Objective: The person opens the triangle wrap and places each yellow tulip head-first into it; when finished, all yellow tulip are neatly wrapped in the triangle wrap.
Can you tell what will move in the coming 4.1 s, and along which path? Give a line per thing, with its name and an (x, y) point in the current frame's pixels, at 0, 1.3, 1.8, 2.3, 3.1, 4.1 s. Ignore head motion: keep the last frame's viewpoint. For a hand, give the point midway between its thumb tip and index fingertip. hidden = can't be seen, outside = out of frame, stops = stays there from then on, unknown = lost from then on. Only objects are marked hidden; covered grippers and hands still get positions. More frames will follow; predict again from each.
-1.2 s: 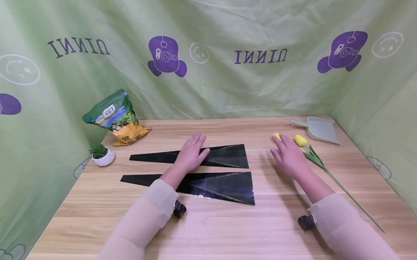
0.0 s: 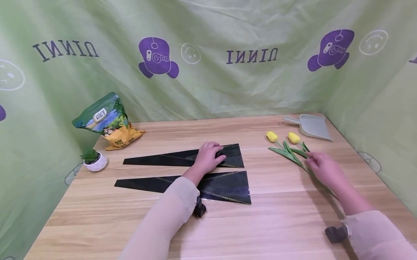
yellow tulip with green stem: (298, 163) (296, 163) (295, 162) (298, 158) (305, 134) (294, 132)
right hand: (307, 157) (299, 164) (299, 164) (300, 160) (307, 132) (297, 132)

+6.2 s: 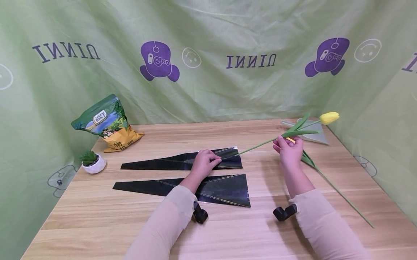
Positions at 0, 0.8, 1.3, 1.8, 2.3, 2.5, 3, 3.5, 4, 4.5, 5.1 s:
yellow tulip with green stem: (284, 136) (263, 143) (253, 145) (245, 147) (244, 147) (244, 148) (243, 149) (243, 150) (243, 150) (243, 151) (236, 152)
right hand: (284, 136) (263, 144) (252, 146) (244, 149) (243, 149) (244, 149) (249, 148) (275, 143) (282, 141) (282, 140) (277, 141)

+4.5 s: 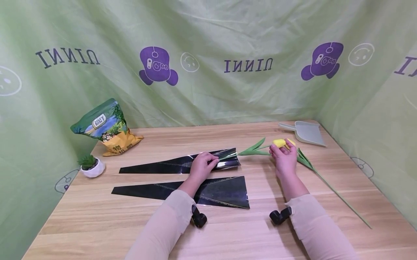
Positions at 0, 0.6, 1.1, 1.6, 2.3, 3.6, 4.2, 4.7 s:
yellow tulip with green stem: (242, 153) (235, 154) (228, 156) (223, 157) (217, 157) (204, 160) (199, 162) (196, 162)
right hand: (280, 142) (275, 144) (269, 145) (262, 146) (252, 150) (235, 155) (231, 155) (229, 156)

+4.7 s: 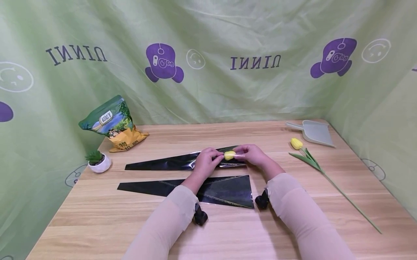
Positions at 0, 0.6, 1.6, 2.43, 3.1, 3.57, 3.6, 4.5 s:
left hand: (224, 156) (224, 157) (229, 173) (226, 191) stops
right hand: (234, 155) (246, 150) (292, 157) (328, 165) (321, 167) stops

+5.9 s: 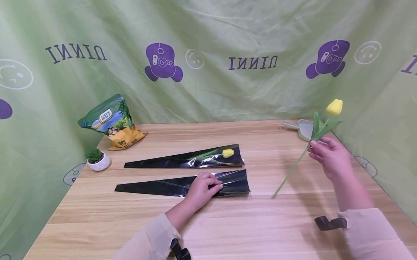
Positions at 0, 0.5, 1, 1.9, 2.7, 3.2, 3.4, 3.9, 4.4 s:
yellow tulip with green stem: (311, 142) (306, 143) (307, 142) (285, 153) (265, 159) (259, 161) stops
right hand: (315, 141) (311, 139) (313, 138) (289, 153) (269, 159) (264, 160) (264, 159) (272, 154) (278, 147)

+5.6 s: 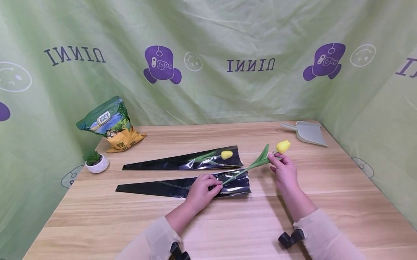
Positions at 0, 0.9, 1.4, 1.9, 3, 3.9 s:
yellow tulip with green stem: (252, 166) (248, 171) (248, 172) (248, 172) (240, 179) (233, 185)
right hand: (272, 155) (267, 163) (274, 158) (279, 156) (273, 171) (268, 177)

